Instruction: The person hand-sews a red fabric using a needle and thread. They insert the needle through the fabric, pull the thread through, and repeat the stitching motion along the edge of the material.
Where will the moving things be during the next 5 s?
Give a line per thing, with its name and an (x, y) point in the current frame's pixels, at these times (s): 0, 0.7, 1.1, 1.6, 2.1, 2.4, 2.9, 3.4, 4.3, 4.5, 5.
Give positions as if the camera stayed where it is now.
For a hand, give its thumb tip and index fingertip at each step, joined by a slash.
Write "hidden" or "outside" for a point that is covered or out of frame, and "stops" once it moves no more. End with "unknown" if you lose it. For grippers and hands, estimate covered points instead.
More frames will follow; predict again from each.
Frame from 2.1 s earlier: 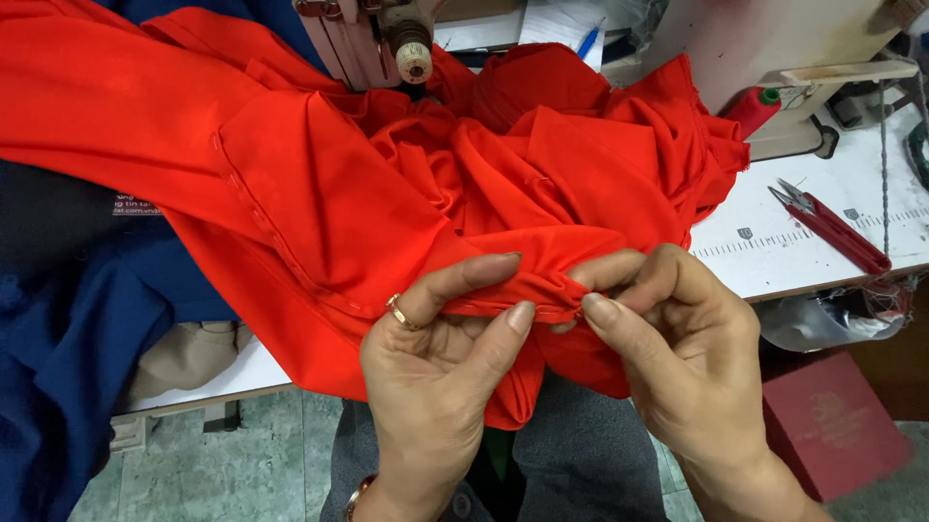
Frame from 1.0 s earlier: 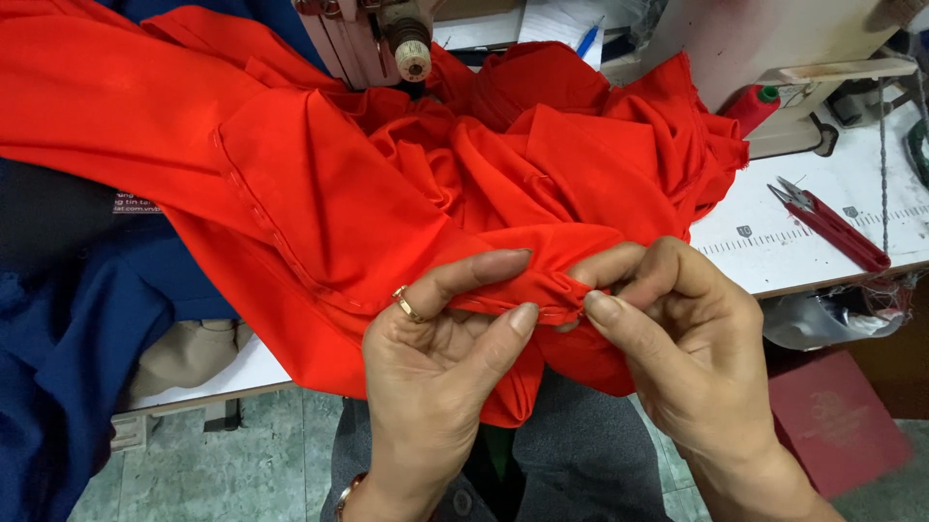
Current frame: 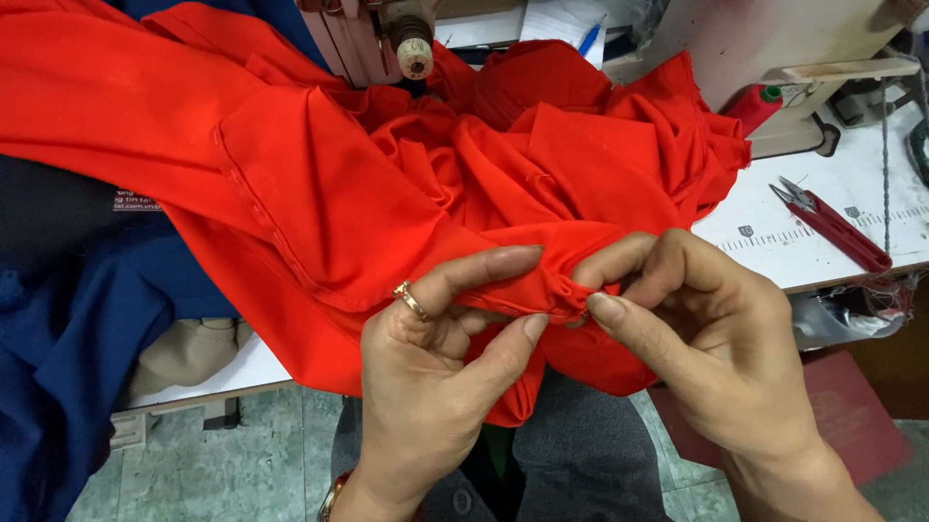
red fabric garment: (422, 206) (422, 205) (422, 206) (423, 211) (370, 197) (366, 190) (427, 213) stops
threaded sewing needle: (573, 312) (571, 315) hidden hidden hidden hidden hidden hidden (598, 185) (642, 168) (717, 144)
left hand: (543, 320)/(526, 258) (548, 326)/(525, 264) (543, 329)/(527, 268) (550, 328)/(543, 255) (559, 281)/(556, 165) (568, 252)/(559, 140) (523, 281)/(522, 272) (559, 301)/(535, 306) (514, 290)/(516, 277) (502, 290)/(506, 297) (496, 281)/(506, 317)
right hand: (601, 308)/(631, 321) (595, 314)/(625, 322) (569, 334)/(599, 340) (582, 328)/(603, 305) (564, 270)/(563, 258) (556, 244)/(569, 241) (560, 173)/(580, 180) (578, 159)/(601, 169) (604, 180)/(610, 180) (675, 143)/(677, 137) (742, 99)/(732, 126)

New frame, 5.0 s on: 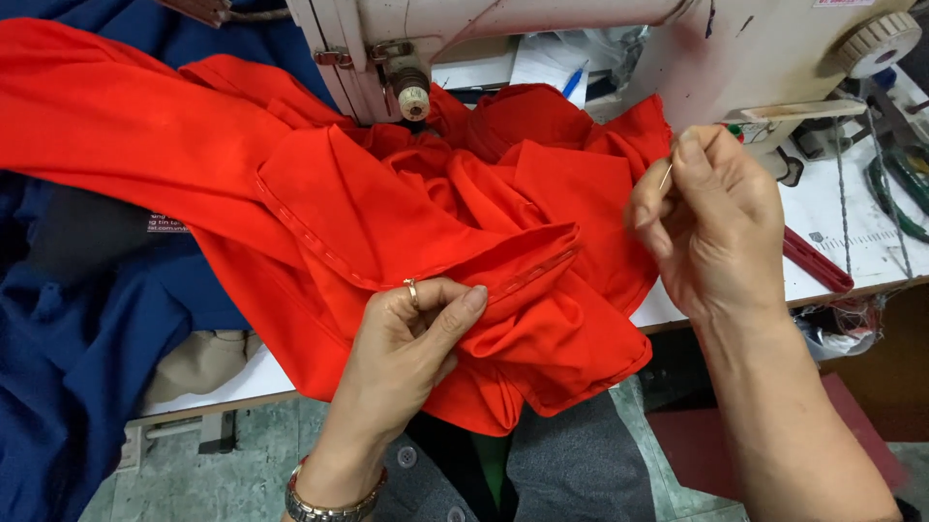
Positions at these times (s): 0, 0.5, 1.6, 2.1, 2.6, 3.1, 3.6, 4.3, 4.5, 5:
red fabric garment: (420, 235) (418, 235) (420, 234) (425, 234) (447, 204) (437, 228) (454, 234) (432, 226) (433, 227) (523, 240)
threaded sewing needle: (666, 175) hidden (550, 205) hidden hidden hidden hidden hidden hidden hidden
left hand: (481, 293)/(489, 325) (479, 293)/(484, 324) (477, 297)/(483, 327) (591, 319)/(603, 312) (465, 259)/(465, 236) (235, 186)/(294, 121) (408, 267)/(400, 187) (590, 218)/(577, 208) (589, 218)/(575, 216) (519, 206)/(516, 200)
right hand: (684, 138)/(678, 160) (730, 126)/(733, 167) (572, 266)/(577, 265) (602, 262)/(646, 295) (627, 259)/(689, 283) (681, 139)/(688, 141) (704, 183)/(648, 148) (741, 178)/(744, 174) (794, 167)/(802, 164) (654, 252)/(645, 248)

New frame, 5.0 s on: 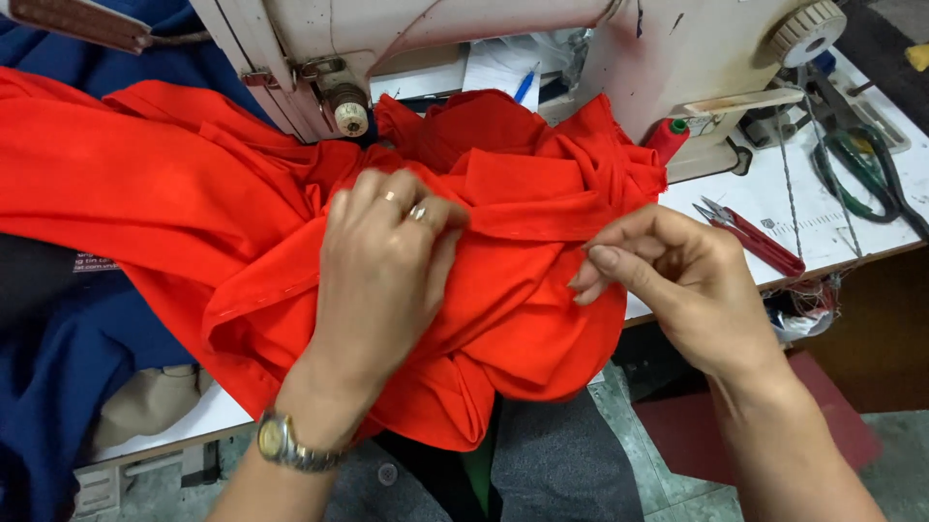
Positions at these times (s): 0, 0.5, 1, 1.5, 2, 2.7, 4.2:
red fabric garment: (464, 254) (467, 243) (466, 241) (383, 235) (396, 243) (396, 240) (380, 238)
threaded sewing needle: hidden (610, 239) (603, 229) (612, 225) (663, 221) hidden (529, 284)
left hand: (457, 220)/(453, 214) (445, 217)/(444, 211) (451, 223)/(454, 212) (450, 270)/(437, 231) (510, 289)/(480, 217) (501, 242)/(501, 202) (504, 297)/(474, 234)
right hand: (595, 258)/(587, 254) (625, 251)/(623, 249) (615, 246)/(617, 248) (622, 239)/(622, 250) (669, 237)/(670, 245) (560, 339)/(557, 346) (552, 291)/(556, 289)

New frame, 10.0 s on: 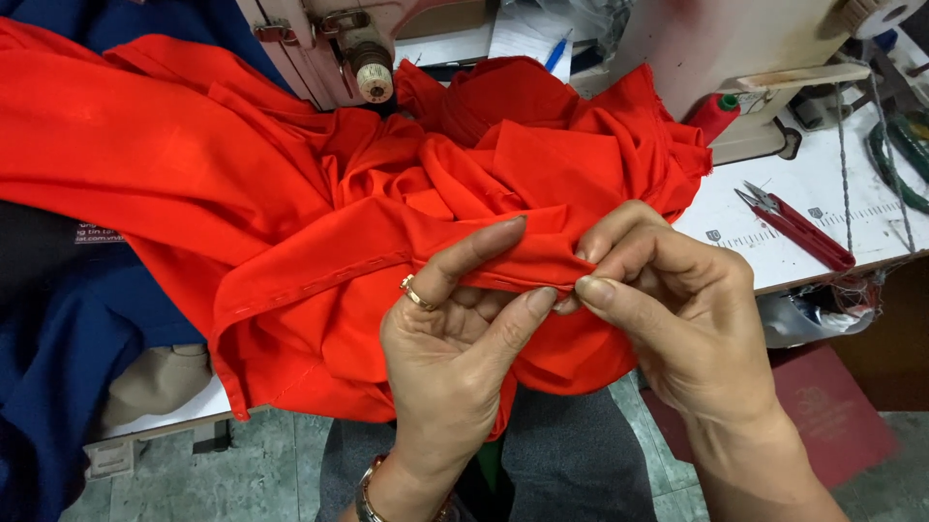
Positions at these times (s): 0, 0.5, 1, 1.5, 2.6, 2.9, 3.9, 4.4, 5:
threaded sewing needle: (566, 286) (546, 280) (550, 276) (551, 273) (550, 278) (547, 279) (548, 280) (550, 284) (553, 290)
left hand: (549, 300)/(516, 228) (536, 295)/(497, 225) (511, 286)/(484, 222) (511, 289)/(481, 226) (513, 289)/(483, 228) (510, 290)/(480, 230) (513, 290)/(483, 232) (515, 292)/(489, 232) (517, 303)/(496, 230)
right hand: (585, 290)/(588, 290) (574, 298)/(592, 291) (582, 283)/(607, 295) (580, 283)/(614, 305) (580, 284)/(606, 297) (576, 286)/(602, 296) (580, 285)/(598, 292) (582, 285)/(599, 294) (581, 288)/(608, 295)

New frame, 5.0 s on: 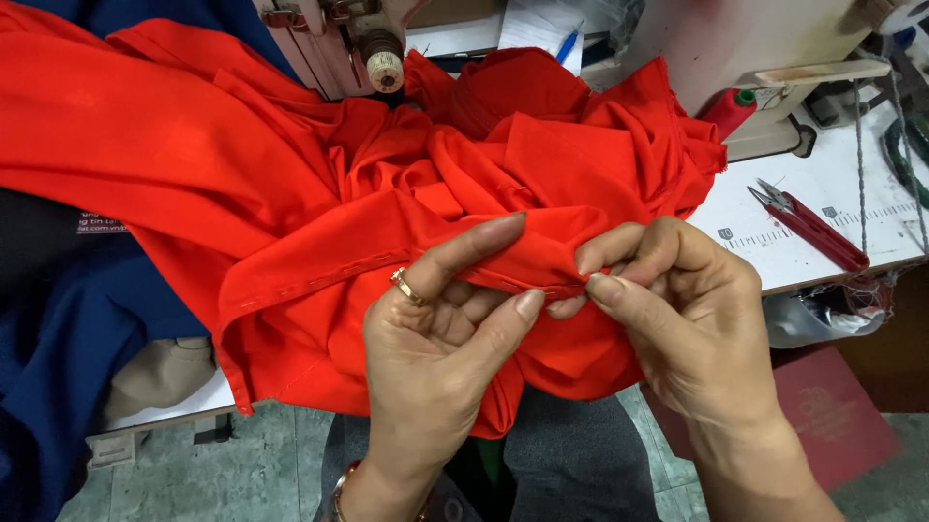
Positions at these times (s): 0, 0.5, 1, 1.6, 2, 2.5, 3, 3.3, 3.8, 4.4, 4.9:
threaded sewing needle: (569, 289) (568, 290) (567, 289) (568, 290) (563, 289) (550, 284) stops
left hand: (533, 302)/(512, 226) (534, 303)/(515, 231) (541, 300)/(518, 231) (541, 306)/(517, 239) (546, 304)/(521, 237) (513, 289)/(498, 233) (509, 289)/(494, 233) (509, 288)/(491, 234) (518, 296)/(496, 241) stops
right hand: (597, 287)/(626, 295) (597, 289)/(626, 297) (594, 289)/(625, 299) (591, 290)/(611, 302) stops

